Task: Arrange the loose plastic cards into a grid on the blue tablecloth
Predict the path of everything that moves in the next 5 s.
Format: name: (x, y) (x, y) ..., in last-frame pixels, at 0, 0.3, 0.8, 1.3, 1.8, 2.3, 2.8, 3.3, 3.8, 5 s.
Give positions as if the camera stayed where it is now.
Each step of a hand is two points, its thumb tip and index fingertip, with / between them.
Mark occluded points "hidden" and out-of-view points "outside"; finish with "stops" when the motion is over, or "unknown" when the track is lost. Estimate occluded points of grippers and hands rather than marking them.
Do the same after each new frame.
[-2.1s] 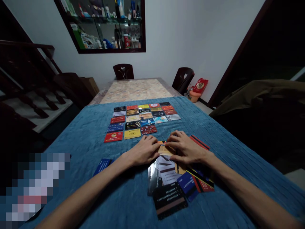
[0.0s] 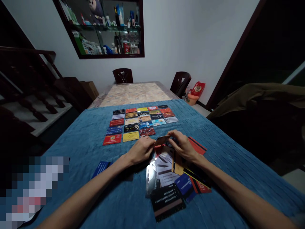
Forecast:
orange patterned card: (162, 140) (161, 139) (158, 139) (157, 139) (155, 138) (154, 137) (153, 136) (149, 128) (146, 119) (145, 118)
left hand: (153, 146)/(157, 148) (154, 145)/(157, 142) (152, 140)/(155, 140) (146, 140)/(149, 140) (146, 140)/(150, 136) (146, 143)/(150, 135) (147, 143)/(150, 132) (143, 135)/(146, 128) (140, 124)/(141, 120) (139, 122)/(141, 121)
right hand: (169, 139)/(166, 138) (166, 139)/(162, 138) (161, 142)/(159, 141) (163, 137)/(159, 135) (161, 139)/(157, 135) (162, 140)/(155, 132) (161, 140)/(155, 129) (156, 132)/(151, 124) (152, 121)/(151, 121) (149, 120)/(148, 120)

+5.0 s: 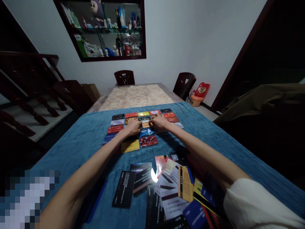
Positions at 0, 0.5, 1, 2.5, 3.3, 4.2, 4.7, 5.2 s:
black and gold card with pale back: hidden hidden hidden (165, 161) (162, 157) (161, 155) (160, 150) (157, 148)
left hand: (140, 128)/(142, 127) (140, 129)/(141, 128) (140, 128)/(143, 127) (161, 167)/(160, 165) (157, 163)/(155, 161) (156, 159)/(154, 163) (152, 149)/(156, 151) (150, 148)/(157, 146)
right hand: (151, 126)/(150, 126) (151, 125)/(150, 126) (153, 125)/(151, 124) (168, 154)/(165, 151) (166, 166)/(164, 155) (168, 156)/(163, 154) (166, 150)/(163, 149) (165, 148)/(161, 144)

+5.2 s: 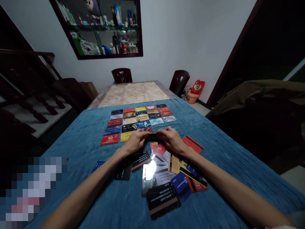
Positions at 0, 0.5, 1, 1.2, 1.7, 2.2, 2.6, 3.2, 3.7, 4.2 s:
black and gold card with pale back: (152, 137) (153, 137) (152, 136) (152, 135) (151, 134) (143, 128) (132, 125) (129, 128) stops
left hand: (145, 137)/(152, 135) (146, 139)/(152, 137) (144, 136)/(150, 134) (143, 137)/(150, 134) (144, 136)/(149, 130) (138, 134)/(140, 123) (127, 130)/(130, 122) (124, 132)/(126, 127) stops
right hand: (159, 136)/(156, 133) (160, 136)/(156, 133) (160, 138)/(156, 130) (160, 138)/(156, 130) (160, 137)/(155, 129) (151, 132)/(147, 123) (140, 130)/(136, 120) (135, 130)/(134, 125) stops

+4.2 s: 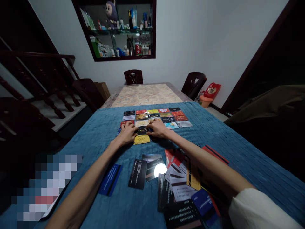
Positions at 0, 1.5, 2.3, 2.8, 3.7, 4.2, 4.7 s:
black card with white lettering: (138, 174) (138, 174) (138, 175) (140, 170) (144, 166) (144, 163) (142, 155)
left hand: (136, 134)/(139, 131) (137, 132)/(139, 131) (134, 154)/(135, 159) (143, 179)/(138, 172) (141, 176)/(140, 173) (133, 163)/(138, 165) (133, 156)/(139, 154)
right hand: (147, 133)/(147, 129) (149, 136)/(146, 134) (146, 171)/(139, 168) (148, 171)/(145, 167) (154, 168)/(147, 161) (152, 159)/(150, 160) (151, 156)/(144, 151)

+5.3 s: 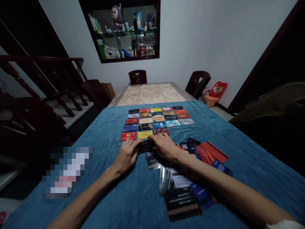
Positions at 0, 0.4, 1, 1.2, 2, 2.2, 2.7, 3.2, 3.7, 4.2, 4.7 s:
black card with white lettering: (146, 146) (146, 145) (145, 146) (145, 146) (135, 122) (132, 116) (133, 110) (133, 109) (133, 110) (133, 110) (135, 110)
left hand: (136, 148)/(142, 143) (138, 151)/(143, 142) (139, 153)/(142, 140) (139, 153)/(142, 141) (128, 127)/(132, 120) (128, 121)/(131, 116) (129, 114)/(131, 111) (129, 113)/(131, 112) (129, 114)/(132, 113) (129, 114)/(132, 112) (131, 112)/(132, 113)
right hand: (154, 148)/(148, 139) (154, 148)/(149, 139) (154, 149)/(148, 138) (154, 150)/(149, 139) (142, 127)/(139, 118) (139, 120)/(137, 114) (139, 112)/(136, 109) (138, 112)/(136, 110) (138, 113)/(137, 111) (138, 113)/(137, 111) (142, 112)/(141, 112)

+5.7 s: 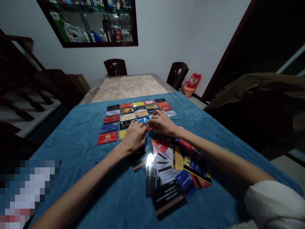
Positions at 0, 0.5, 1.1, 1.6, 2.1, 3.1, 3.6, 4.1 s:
dark blue card: (199, 160) (199, 160) (183, 151) (172, 147) (172, 146) (168, 136) (166, 134) (166, 133)
left hand: (146, 132)/(146, 134) (187, 161)/(188, 154) (178, 160)/(185, 151) (160, 149)/(172, 146) (168, 155)/(165, 149) (159, 137)/(163, 139) (156, 138)/(162, 131) (156, 138)/(163, 129)
right hand: (149, 125)/(150, 126) (174, 128)/(174, 129) (176, 133)/(175, 134) (177, 143)/(165, 137) (175, 152)/(169, 140) (174, 138)/(166, 132) (174, 135)/(167, 130) (169, 137)/(167, 127)

